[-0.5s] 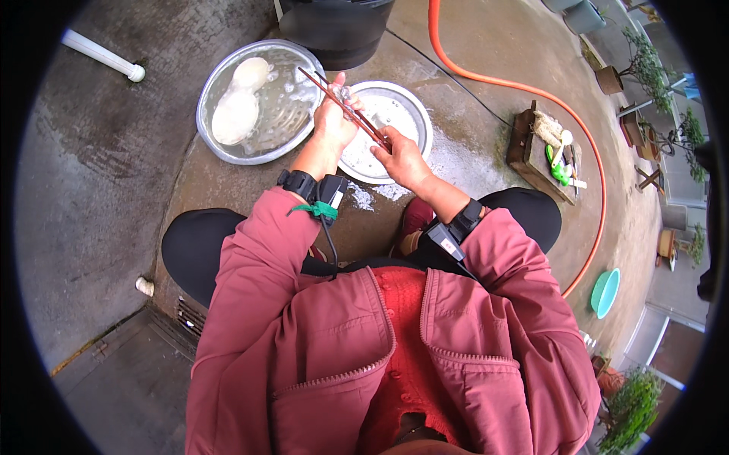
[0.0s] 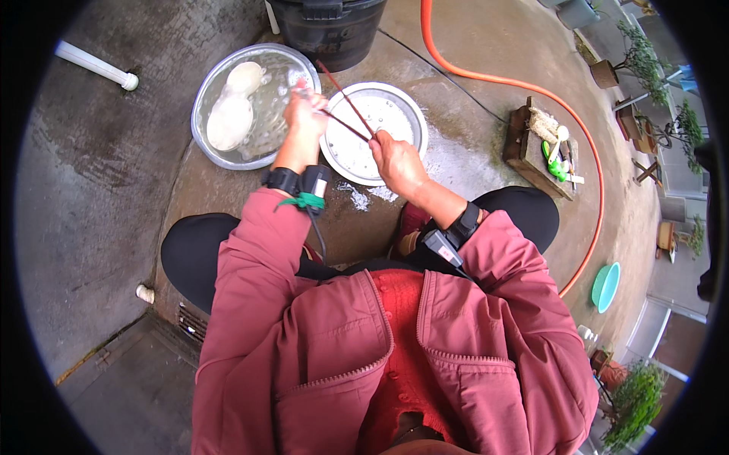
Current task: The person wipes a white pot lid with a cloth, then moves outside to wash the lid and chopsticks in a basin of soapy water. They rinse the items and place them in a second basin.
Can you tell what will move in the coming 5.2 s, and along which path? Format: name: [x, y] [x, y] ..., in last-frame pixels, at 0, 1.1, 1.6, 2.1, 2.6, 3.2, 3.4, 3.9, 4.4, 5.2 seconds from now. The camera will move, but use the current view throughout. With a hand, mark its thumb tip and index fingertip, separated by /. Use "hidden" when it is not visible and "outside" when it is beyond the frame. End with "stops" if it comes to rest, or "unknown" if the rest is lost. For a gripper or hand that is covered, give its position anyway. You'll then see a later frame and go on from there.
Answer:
pair of reddish-brown chopsticks: [349, 115] [325, 110] [328, 108] [339, 114] [352, 122] [350, 121] [348, 120] [370, 103] [358, 119] [366, 114]
small soapy grey dishcloth: [303, 94] [293, 98] [298, 86] [319, 87] [303, 84] [309, 95] [319, 101] [351, 93] [342, 101] [381, 126]
left hand: [297, 88]/[305, 80] [292, 84]/[299, 87] [301, 78]/[301, 78] [332, 89]/[333, 83] [306, 79]/[308, 69] [304, 93]/[310, 86] [311, 94]/[321, 88] [338, 88]/[350, 82] [335, 93]/[344, 88] [370, 112]/[383, 111]
right hand: [371, 145]/[379, 145] [360, 145]/[365, 141] [359, 141]/[362, 138] [365, 146]/[359, 142] [373, 145]/[367, 156] [375, 152]/[378, 155] [382, 149]/[389, 151] [383, 131]/[384, 136] [369, 147]/[368, 161] [373, 135]/[373, 150]

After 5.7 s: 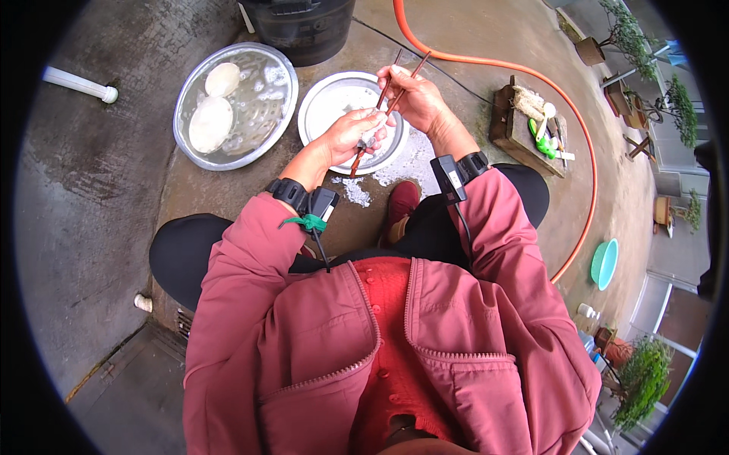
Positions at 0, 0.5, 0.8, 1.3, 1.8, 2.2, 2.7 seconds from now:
pair of reddish-brown chopsticks: [385, 111] [408, 97] [408, 93] [374, 108] [374, 106] [396, 104] [373, 117]
small soapy grey dishcloth: [370, 135] [364, 143] [362, 144] [367, 121] [364, 124] [367, 119] [355, 118]
left hand: [383, 114]/[392, 124] [376, 130]/[388, 134] [367, 129]/[380, 130] [361, 102]/[361, 85] [367, 108]/[362, 87] [370, 122]/[371, 101] [359, 116]/[354, 90]
right hand: [395, 67]/[384, 76] [444, 54]/[435, 62] [433, 54]/[427, 63] [370, 80]/[365, 88] [363, 85]/[361, 92] [398, 70]/[395, 79] [354, 98]/[362, 107]

